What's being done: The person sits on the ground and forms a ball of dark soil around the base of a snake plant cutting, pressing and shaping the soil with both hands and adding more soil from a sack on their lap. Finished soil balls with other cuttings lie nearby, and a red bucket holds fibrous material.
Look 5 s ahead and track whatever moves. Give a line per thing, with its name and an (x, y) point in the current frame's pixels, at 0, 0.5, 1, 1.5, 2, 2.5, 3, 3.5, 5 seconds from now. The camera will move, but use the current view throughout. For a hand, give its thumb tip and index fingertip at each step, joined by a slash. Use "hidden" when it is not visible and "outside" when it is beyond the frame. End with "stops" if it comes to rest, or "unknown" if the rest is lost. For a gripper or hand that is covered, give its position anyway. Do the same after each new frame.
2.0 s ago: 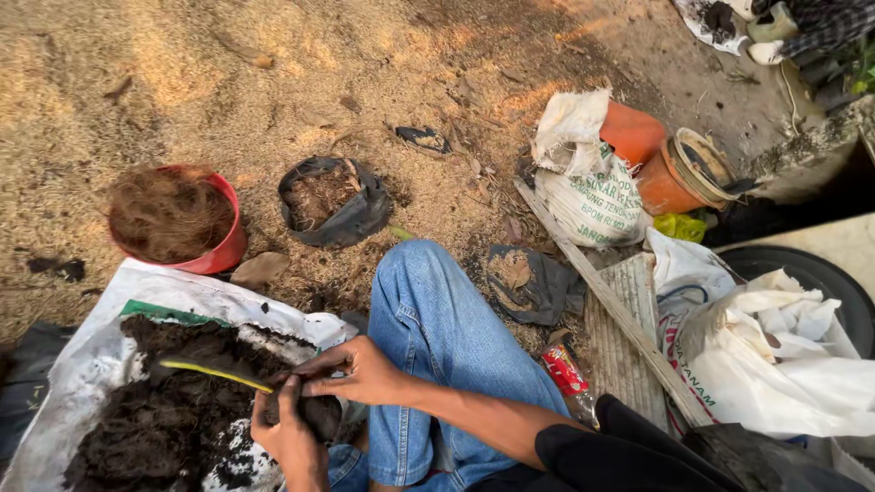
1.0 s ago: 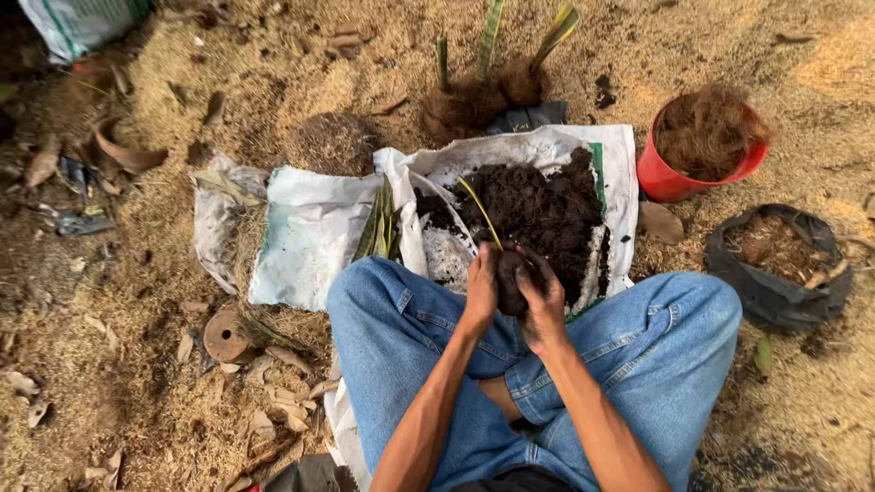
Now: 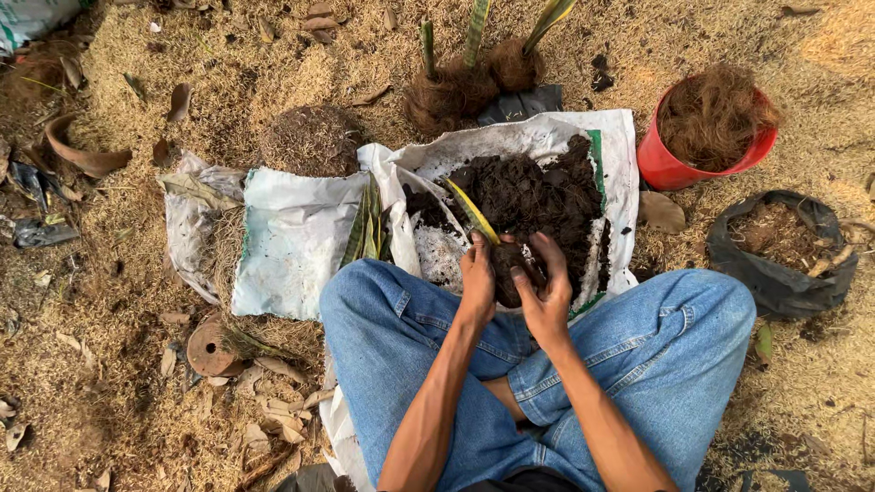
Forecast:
soil ball with snake plant cutting: (510, 271) (499, 266) (492, 261) (511, 274) (514, 277) (514, 282) (505, 280) (470, 269) (513, 270)
left hand: (476, 230)/(509, 239) (467, 226)/(497, 235) (451, 222)/(482, 228) (503, 233)/(508, 240) (506, 236)/(514, 244) (511, 248)/(521, 255) (502, 241)/(496, 247) (458, 234)/(463, 234) (492, 231)/(521, 237)
right hand: (515, 268)/(528, 240) (516, 272)/(519, 262) (637, 241)/(619, 234) (523, 266)/(522, 242) (528, 254)/(515, 243) (520, 264)/(519, 247) (512, 271)/(511, 247) (547, 250)/(543, 239) (536, 257)/(542, 244)

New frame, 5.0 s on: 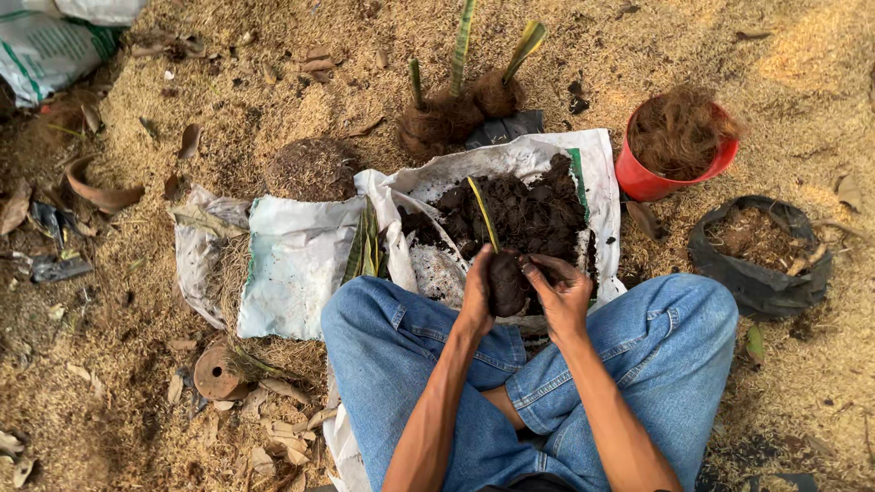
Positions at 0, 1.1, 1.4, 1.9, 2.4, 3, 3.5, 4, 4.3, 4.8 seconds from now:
soil ball with snake plant cutting: (506, 283) (499, 280) (500, 282) (505, 290) (501, 294) (512, 298) (549, 354) (587, 460) (572, 453) (503, 282)
left hand: (484, 247)/(513, 252) (465, 250)/(499, 253) (475, 245)/(496, 250) (499, 261)/(507, 261) (502, 262)/(500, 254) (508, 255)/(500, 254) (556, 334)/(536, 305) (593, 450)/(586, 419) (572, 431)/(568, 408) (492, 262)/(490, 248)
right hand: (527, 269)/(532, 257) (528, 272)/(531, 260) (532, 270)/(535, 256) (518, 280)/(525, 257) (513, 272)/(498, 264) (514, 277)/(505, 258) (567, 359)/(571, 319) (606, 467)/(619, 421) (584, 458)/(592, 418) (511, 281)/(510, 249)

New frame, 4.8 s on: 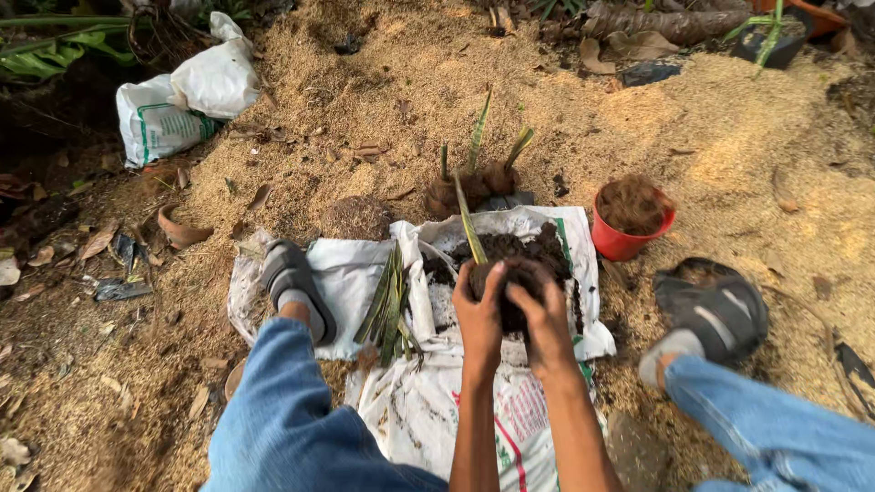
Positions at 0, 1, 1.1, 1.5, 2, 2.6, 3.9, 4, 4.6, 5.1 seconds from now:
soil ball with snake plant cutting: (506, 291) (501, 328) (508, 330) (504, 331) (500, 341) (500, 332) (487, 347) (485, 346) (486, 295) (522, 247)
left hand: (498, 272)/(496, 268) (495, 317)/(490, 301) (491, 315)/(495, 305) (472, 307)/(495, 313) (488, 315)/(490, 314) (479, 311)/(495, 300) (466, 323)/(489, 321) (462, 321)/(484, 320) (447, 258)/(469, 263) (476, 207)/(497, 201)
right hand: (512, 287)/(511, 267) (509, 315)/(509, 295) (509, 317)/(515, 292) (519, 313)/(526, 288) (522, 316)/(530, 296) (503, 322)/(510, 290) (502, 319)/(497, 304) (498, 320)/(492, 304) (497, 259)/(480, 258) (539, 208)/(515, 206)

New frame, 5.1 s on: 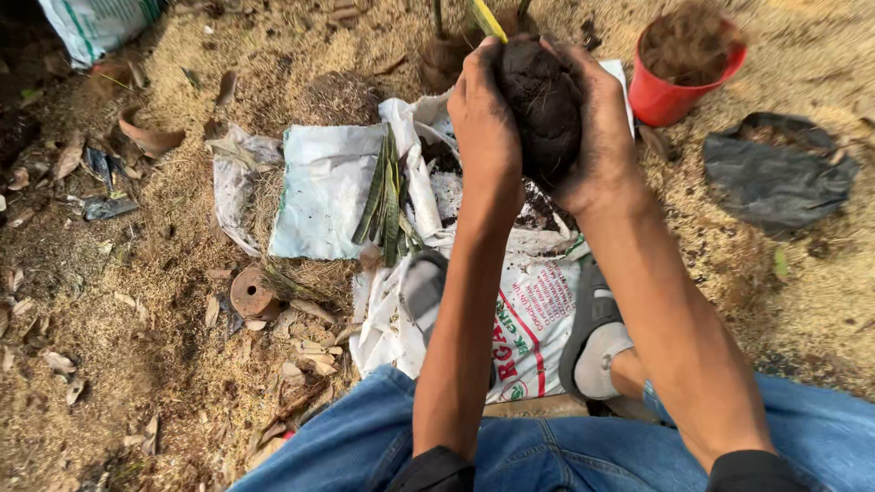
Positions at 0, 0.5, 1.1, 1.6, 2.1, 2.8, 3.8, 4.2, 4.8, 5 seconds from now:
soil ball with snake plant cutting: (539, 107) (497, 77) (509, 116) (530, 115) (505, 121) (519, 127) (510, 128) (521, 137) (516, 130) (525, 131)
left hand: (475, 53)/(505, 44) (444, 36)/(458, 37) (476, 67)/(494, 71) (509, 71)/(537, 80) (457, 72)/(502, 77) (475, 93)/(500, 82) (458, 65)/(509, 67) (507, 103)/(520, 103) (475, 89)/(505, 95) (516, 102)/(531, 102)
right hand: (564, 43)/(529, 44) (515, 23)/(488, 25) (531, 71)/(496, 81) (545, 83)/(554, 56) (517, 96)/(524, 75) (577, 76)/(526, 82) (545, 93)/(522, 95) (538, 93)/(540, 69) (587, 71)/(565, 69) (565, 81)/(569, 72)

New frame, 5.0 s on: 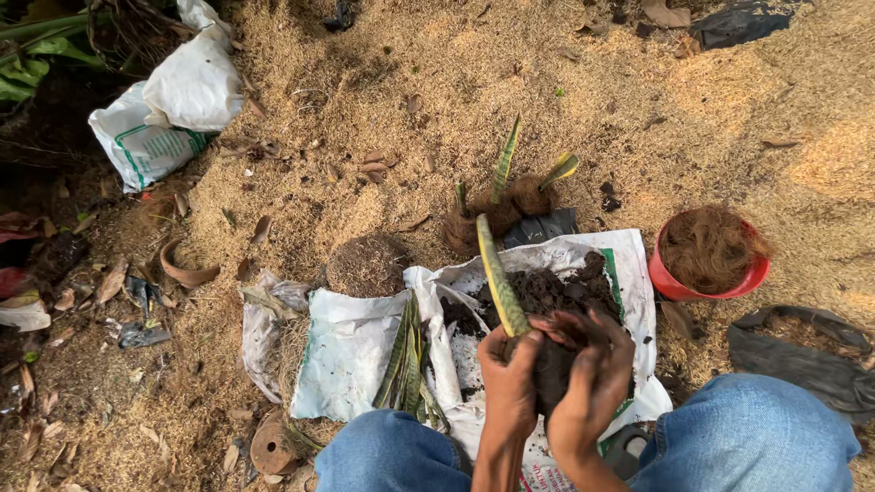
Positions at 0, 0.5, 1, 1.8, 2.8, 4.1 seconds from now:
soil ball with snake plant cutting: (550, 370) (546, 377) (558, 358) (561, 378) (480, 356) (506, 378)
left hand: (540, 330)/(555, 326) (516, 336)/(545, 335) (508, 329)/(552, 318) (514, 334)/(556, 329) (434, 344)/(466, 322) (466, 350)/(488, 335)
right hand: (590, 349)/(593, 315) (604, 414)/(591, 327) (620, 319)/(576, 303) (592, 343)/(580, 303) (525, 334)/(527, 320) (554, 355)/(558, 319)

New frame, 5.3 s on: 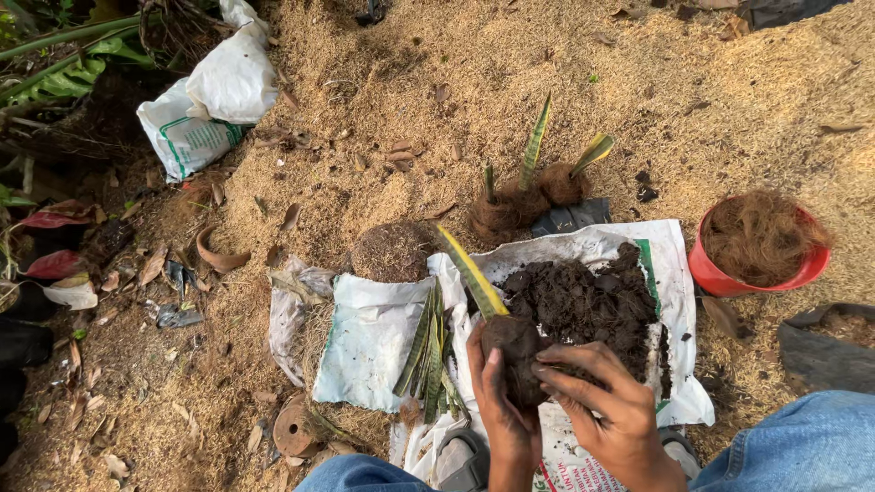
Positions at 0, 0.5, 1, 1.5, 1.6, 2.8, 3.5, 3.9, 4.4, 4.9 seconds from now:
soil ball with snake plant cutting: (515, 358) (528, 357) (541, 365) (542, 367) (540, 364) (551, 366) (532, 368) (510, 374) (509, 368) (520, 361)
small clump of dark soil: (574, 374) (595, 374) (596, 393) (588, 394) (588, 391) (596, 385) (585, 393) (583, 384) (573, 370) (565, 375)
left hand: (494, 355)/(488, 320) (539, 371)/(494, 321) (549, 387)/(504, 320) (544, 384)/(508, 324) (540, 379)/(505, 323) (565, 396)/(515, 323) (490, 366)/(497, 328) (462, 356)/(484, 333) (475, 346)/(488, 331) (553, 376)/(495, 320)
right hand: (552, 389)/(546, 367) (568, 377)/(564, 354) (570, 381)/(568, 336) (566, 381)/(558, 339) (568, 377)/(558, 340) (569, 385)/(556, 341) (545, 407)/(540, 337) (582, 342)/(562, 332) (564, 381)/(568, 350) (560, 395)/(558, 360)

